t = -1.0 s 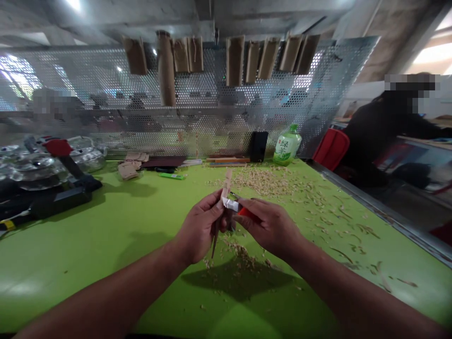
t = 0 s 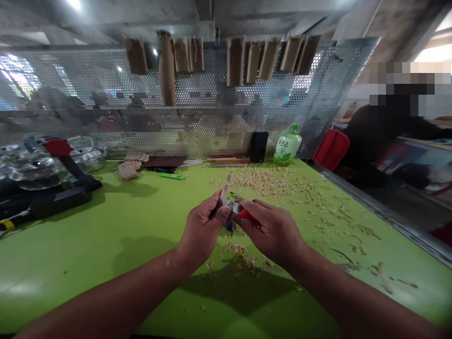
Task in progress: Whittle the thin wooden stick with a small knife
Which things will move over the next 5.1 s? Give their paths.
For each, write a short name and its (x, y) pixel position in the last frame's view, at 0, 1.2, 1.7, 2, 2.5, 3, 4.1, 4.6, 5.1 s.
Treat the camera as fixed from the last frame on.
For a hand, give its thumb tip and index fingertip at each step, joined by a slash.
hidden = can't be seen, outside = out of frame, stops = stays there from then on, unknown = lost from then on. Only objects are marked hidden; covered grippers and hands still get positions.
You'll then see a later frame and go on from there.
thin carved wooden stick: (223, 200) (224, 198) (224, 199) (223, 199) (222, 198) (223, 200) (220, 208) (221, 207) (221, 204)
red utility knife: (246, 216) (245, 216) (245, 215) (245, 215) (244, 213) (246, 212) (246, 205) (245, 206) (248, 202)
left hand: (231, 207)/(234, 199) (230, 208)/(234, 208) (230, 207)/(234, 210) (231, 207)/(234, 212) (228, 204)/(234, 205) (228, 203)/(232, 212) (226, 203)/(229, 213) (227, 203)/(232, 208) (230, 205)/(229, 193)
right hand: (239, 217)/(234, 206) (238, 219)/(235, 213) (239, 219)/(233, 206) (240, 218)/(236, 202) (237, 216)/(234, 212) (240, 214)/(237, 201) (243, 207)/(241, 215) (241, 209)/(239, 219) (245, 205)/(241, 211)

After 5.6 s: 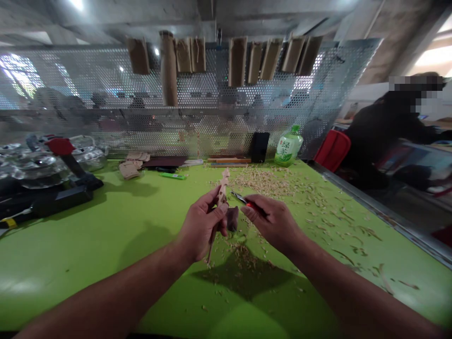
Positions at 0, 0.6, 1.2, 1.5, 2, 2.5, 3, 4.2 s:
thin carved wooden stick: (220, 201) (219, 202) (220, 200) (221, 200) (223, 201) (226, 203) (217, 189) (211, 169)
red utility knife: (251, 204) (250, 204) (253, 200) (253, 200) (248, 207) (249, 205) (268, 194) (293, 209)
dark folded sandpaper: (232, 219) (232, 219) (232, 219) (232, 219) (232, 219) (232, 219) (232, 219) (243, 203)
left hand: (230, 206)/(226, 187) (231, 206)/(227, 197) (227, 206)/(230, 200) (230, 204)/(232, 194) (233, 208)/(231, 192) (236, 212)/(236, 195) (222, 199)/(221, 186) (216, 171)/(216, 165)
right hand: (242, 207)/(241, 206) (242, 207)/(242, 205) (245, 201)/(245, 203) (245, 202)/(244, 203) (240, 211)/(238, 205) (243, 208)/(240, 202) (260, 194)/(262, 192) (240, 206)/(238, 203)

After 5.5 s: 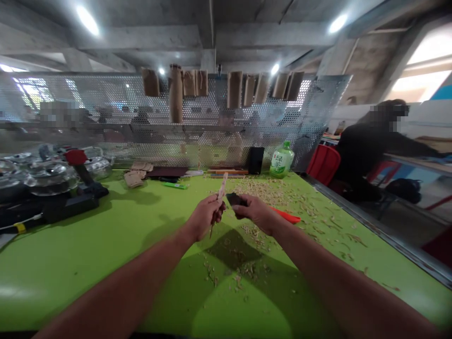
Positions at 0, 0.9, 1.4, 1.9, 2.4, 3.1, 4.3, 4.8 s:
thin carved wooden stick: (220, 196) (225, 201) (232, 208) (234, 211) (227, 202) (232, 209) (231, 207) (229, 206)
left hand: (225, 201)/(228, 200) (231, 203)/(231, 208) (240, 210)/(238, 216) (239, 211)/(237, 218) (231, 203)/(232, 209) (238, 210)/(236, 216) stops
right hand: (230, 208)/(232, 206) (237, 196)/(238, 203) (238, 197)/(238, 198) (236, 198)/(237, 200) (237, 198)/(239, 203) (237, 198)/(237, 199) stops

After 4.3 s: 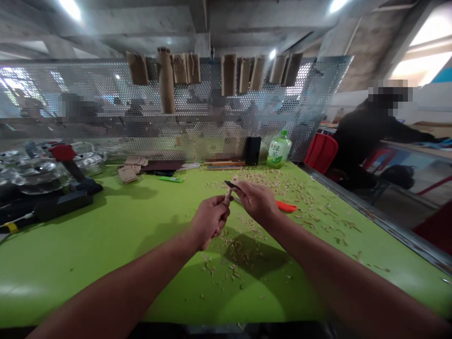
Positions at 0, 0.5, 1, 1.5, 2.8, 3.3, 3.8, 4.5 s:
thin carved wooden stick: (227, 199) (225, 198) (225, 198) (227, 200) (230, 204) (224, 197) (229, 202) (219, 186)
left hand: (233, 202)/(231, 208) (232, 200)/(230, 208) (230, 198)/(228, 206) (233, 203)/(233, 209) (235, 203)/(233, 211) (233, 201)/(231, 209) (234, 204)/(234, 209) (222, 191)/(227, 188)

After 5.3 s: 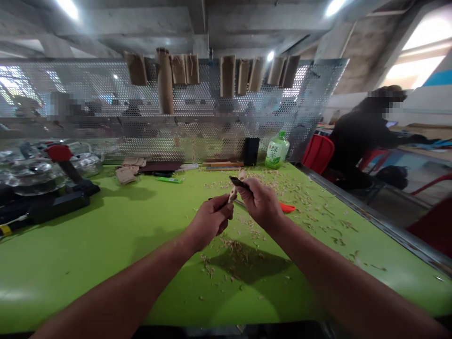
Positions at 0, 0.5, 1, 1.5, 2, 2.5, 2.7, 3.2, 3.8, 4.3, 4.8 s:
thin carved wooden stick: (231, 198) (219, 190) (222, 193) (223, 195) (220, 192) (225, 193) (220, 194) (227, 197) (223, 196) (228, 197) (224, 197)
dark folded sandpaper: (239, 183) (243, 180) (233, 185) (224, 192) (240, 180) (233, 186) (228, 187) (231, 184) (227, 190) (232, 182) (226, 191)
left hand: (238, 204)/(237, 205) (224, 197)/(227, 195) (227, 197)/(229, 199) (231, 198)/(228, 203) (227, 196)/(227, 196) (233, 202)/(231, 202) (229, 199)/(226, 200) (233, 204)/(232, 202) (232, 202)/(230, 201) (233, 206)/(232, 205) (232, 202)/(230, 204)
right hand: (238, 190)/(239, 191) (242, 184)/(247, 190) (237, 191)/(238, 195) (233, 197)/(233, 202) (241, 186)/(241, 190) (233, 191)/(238, 198) (229, 194)/(235, 201) (231, 191)/(235, 197) (228, 193)/(235, 201) (233, 189)/(237, 196) (228, 195)/(234, 202)

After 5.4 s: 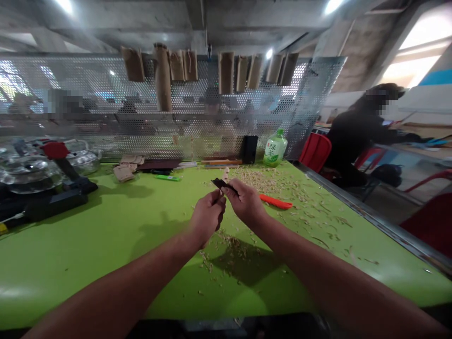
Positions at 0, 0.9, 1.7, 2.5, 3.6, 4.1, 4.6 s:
left hand: (229, 198)/(228, 200) (230, 198)/(227, 200) (229, 198)/(225, 199) (227, 199)/(225, 198) (223, 194)/(220, 195) (232, 199)/(226, 200) (226, 193)/(221, 196)

